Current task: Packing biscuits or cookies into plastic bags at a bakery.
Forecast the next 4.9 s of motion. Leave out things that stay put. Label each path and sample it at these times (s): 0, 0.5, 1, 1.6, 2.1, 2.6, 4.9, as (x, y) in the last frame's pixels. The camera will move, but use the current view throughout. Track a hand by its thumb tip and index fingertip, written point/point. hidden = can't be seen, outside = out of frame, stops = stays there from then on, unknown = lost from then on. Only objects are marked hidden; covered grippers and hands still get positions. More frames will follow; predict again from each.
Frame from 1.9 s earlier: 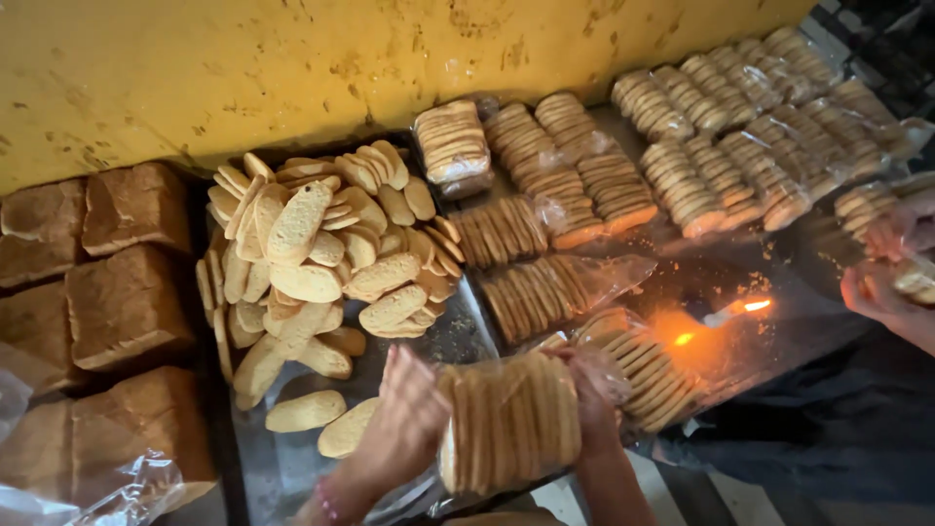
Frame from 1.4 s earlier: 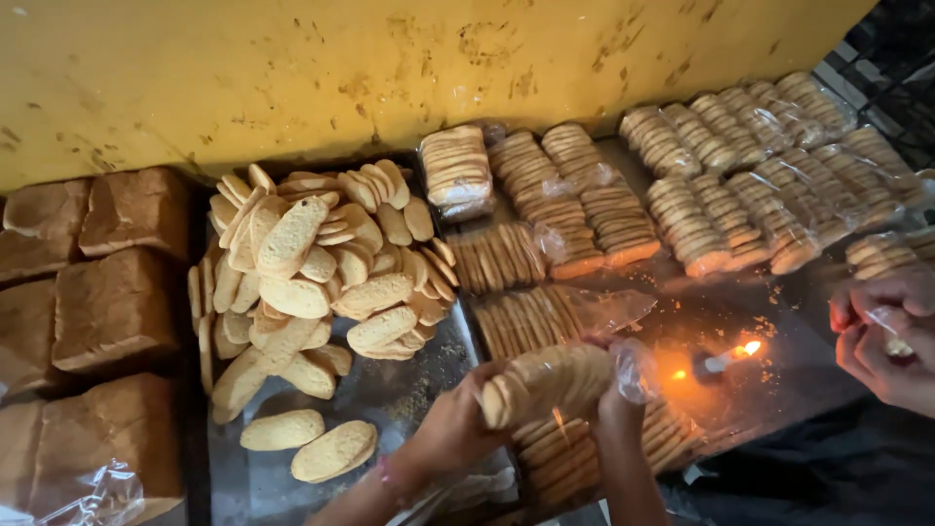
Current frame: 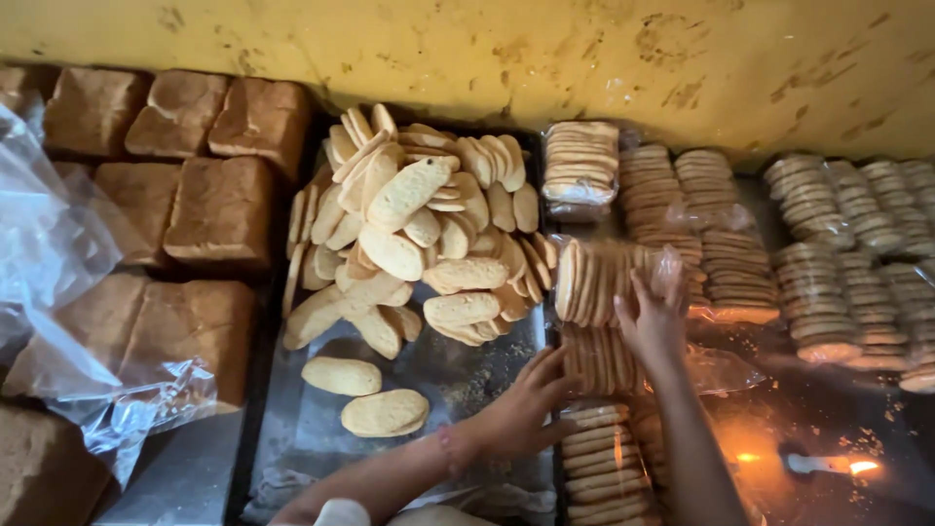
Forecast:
clear plastic bag: (146, 409) (146, 409) (178, 378) (301, 471) (234, 474) (228, 485) (312, 457)
left hand: (571, 424)/(580, 373) (299, 422)/(281, 387) (147, 463)/(145, 428) (164, 516)/(179, 512) (260, 515)/(251, 486) (301, 519)/(296, 515) (321, 476)/(303, 483)
right hand: (616, 295)/(635, 265) (603, 356)/(597, 344) (496, 369)/(486, 359) (389, 430)/(370, 402) (348, 496)/(355, 491) (301, 521)/(319, 506) (339, 466)/(345, 445)

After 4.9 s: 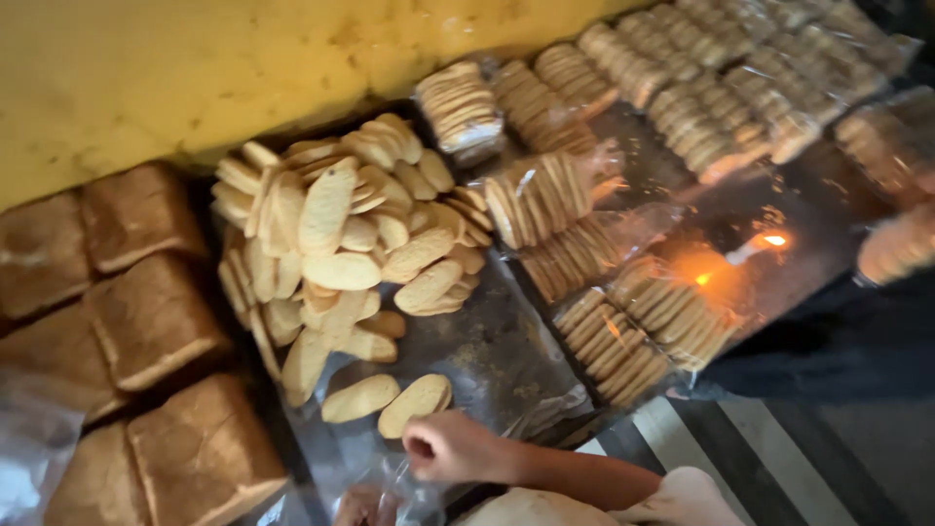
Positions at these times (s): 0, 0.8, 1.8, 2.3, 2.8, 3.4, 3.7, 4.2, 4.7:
clear plastic bag: (377, 482) (373, 471) outside outside outside (352, 395) (387, 375) (400, 356) (460, 359)
small stack of oval biscuits: (415, 405) (415, 405) (394, 418) (349, 405) (358, 414) (399, 403) (422, 397) (430, 375) (449, 332)
oval biscuit: (359, 397) (359, 397) (359, 397) (348, 405) (361, 423) hidden hidden hidden hidden
left hand: (394, 492)/(382, 508) (331, 517)/(361, 521) outside outside outside (440, 476)/(439, 457) (444, 469)/(432, 447) (464, 444)/(459, 429) (536, 491)/(531, 479)
right hand: (414, 470)/(408, 451) (445, 436)/(438, 429) (422, 444)/(384, 408) (379, 418)/(338, 383) (384, 434)/(351, 393) (459, 478)/(425, 454) (461, 422)/(425, 400) (454, 380)/(430, 376) (430, 348)/(469, 298)

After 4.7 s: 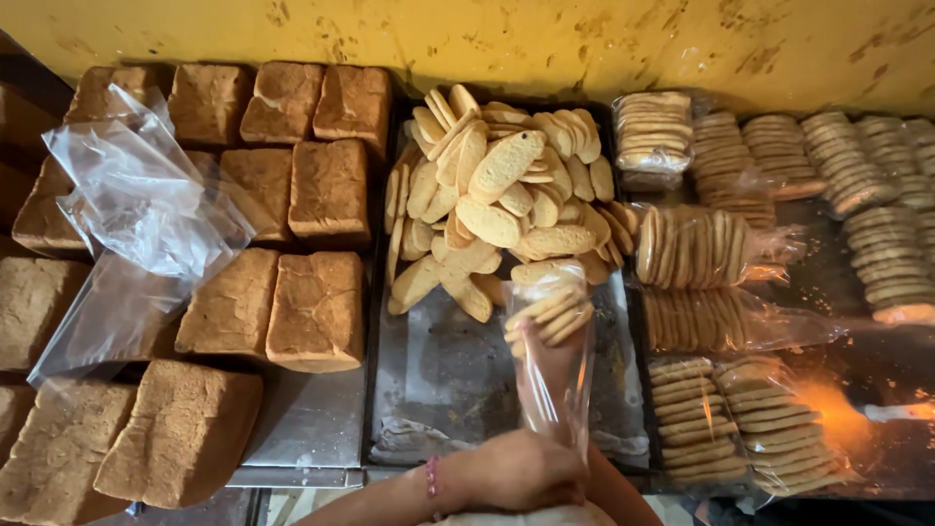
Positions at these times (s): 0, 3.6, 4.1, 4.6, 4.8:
clear plastic bag: (551, 343) hidden hidden (358, 480) (384, 452)
small stack of oval biscuits: (548, 317) hidden hidden (309, 463) (327, 431)
handful of oval biscuits: hidden (531, 342) (517, 326) (481, 335) (498, 361)
right hand: (527, 321)/(580, 298) (540, 373)/(539, 350) (497, 332)/(500, 314) (484, 363)/(478, 327) (500, 390)/(497, 353)

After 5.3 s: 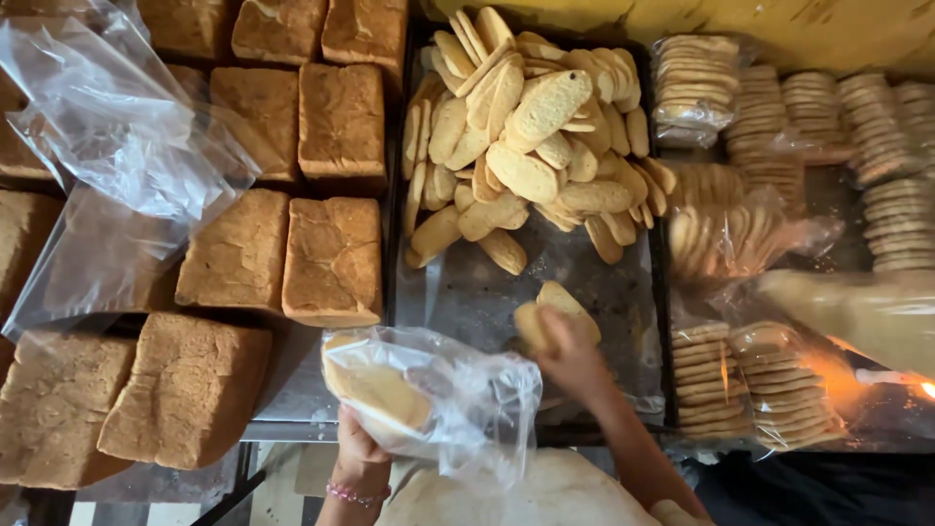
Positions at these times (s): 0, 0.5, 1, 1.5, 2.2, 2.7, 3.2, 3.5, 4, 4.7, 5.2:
clear plastic bag: (431, 402) (496, 364) (454, 366) (455, 371) (501, 352) (499, 352) (502, 360) (495, 362) (486, 352) (498, 341) (511, 361)
small stack of oval biscuits: (375, 383) (420, 369) (395, 371) (411, 378) (487, 355) (499, 352) (503, 370) (503, 377) (486, 359) (494, 338) (506, 354)
handful of oval biscuits: (541, 324) (560, 304) (591, 393) (515, 374) (522, 356) hidden hidden hidden hidden hidden hidden
left hand: (345, 394)/(381, 361) (399, 387)/(413, 336) (382, 383)/(387, 336) (406, 394)/(417, 352) (458, 349)/(473, 339) (477, 378)/(458, 344) (511, 407)/(525, 365) (519, 407)/(504, 367) (514, 398)/(508, 360) (514, 392)/(519, 363) (471, 354)/(460, 352)
right hand: (536, 347)/(546, 306) (568, 336)/(576, 281) (607, 438)/(588, 359) (534, 414)/(508, 346) (514, 392)/(519, 331) (514, 390)/(519, 343) (551, 357)/(538, 343) (504, 350)/(511, 343) (511, 347)/(512, 340) (535, 390)/(537, 360) (568, 388)/(572, 353)

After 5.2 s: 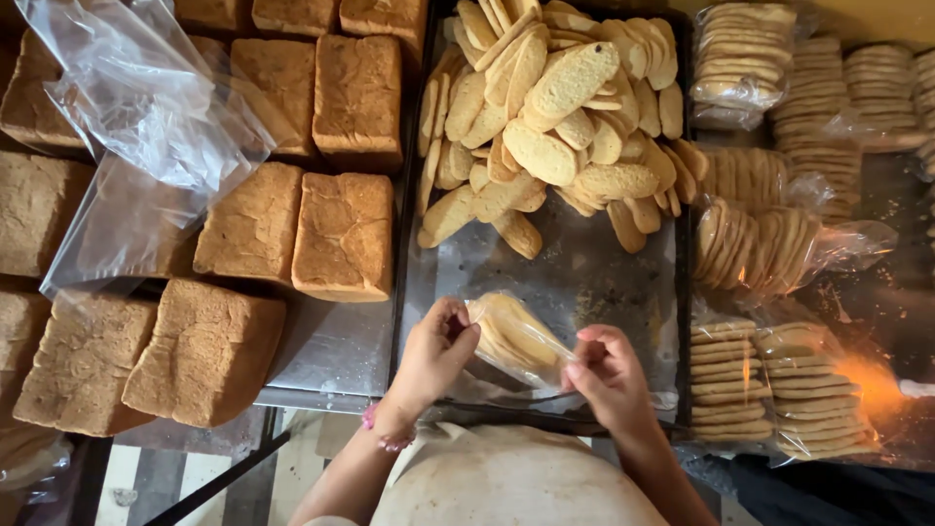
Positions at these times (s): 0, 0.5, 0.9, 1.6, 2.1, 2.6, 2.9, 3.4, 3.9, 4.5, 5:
clear plastic bag: (519, 340) (496, 370) (488, 377) (508, 371) (502, 362) (500, 379) (495, 371) (497, 373) (492, 379) (490, 385) (486, 387)
small stack of oval biscuits: (514, 333) (481, 343) (482, 352) (494, 347) (493, 345) (493, 360) (491, 354) (494, 355) (488, 355) (485, 361) (483, 368)
bunch of oval biscuits: hidden hidden hidden hidden hidden (618, 199) (582, 280) (581, 308) (579, 297) (557, 309) (570, 309)
left hand: (477, 331)/(465, 328) (433, 371)/(428, 356) (408, 330)/(404, 306) (491, 388)/(463, 310) (513, 435)/(543, 432) (474, 444)/(500, 445) (472, 432)/(485, 431) (474, 434)/(484, 435) (458, 441)/(480, 436) (462, 443)/(482, 443) (462, 438)/(473, 442)
right hand: (574, 372)/(581, 337) (610, 440)/(612, 389) (531, 318)/(512, 302) (540, 334)/(524, 297) (543, 342)/(511, 301) (628, 206)/(625, 178) (597, 272)/(596, 256) (593, 189)/(604, 183) (605, 296)/(599, 276) (571, 320)/(564, 279) (627, 217)/(657, 162)

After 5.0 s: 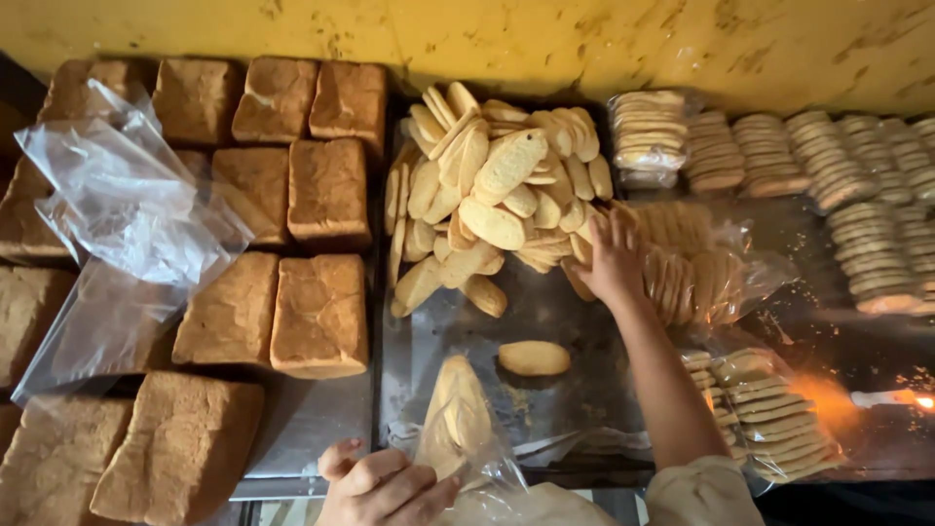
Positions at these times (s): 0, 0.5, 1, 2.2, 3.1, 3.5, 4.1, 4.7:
clear plastic bag: (462, 428) (463, 416) (470, 412) (463, 409) (455, 416) (453, 416) (441, 408) (445, 415)
small stack of oval biscuits: (457, 409) (459, 400) (467, 397) (459, 391) (446, 400) (443, 400) (433, 393) (434, 395)
bunch of oval biscuits: (533, 358) (533, 358) (533, 358) (533, 358) (524, 375) (534, 410) (503, 417) (501, 439)
oval biscuit: hidden hidden (600, 270) (569, 319) (528, 361) (559, 380) hidden hidden
left hand: (443, 479)/(453, 478) (435, 467)/(447, 460) (452, 462)/(454, 457) (444, 474)/(451, 459) (447, 472)/(460, 466) (469, 469)/(462, 465) (468, 480)/(462, 473) (483, 486)/(460, 481)
right hand: (578, 267)/(593, 217) (597, 276)/(607, 251) (604, 285)/(613, 262) (573, 334)/(589, 314) (544, 390)/(549, 353) (600, 426)/(623, 348) (556, 403)/(558, 322) (539, 423)/(528, 340)

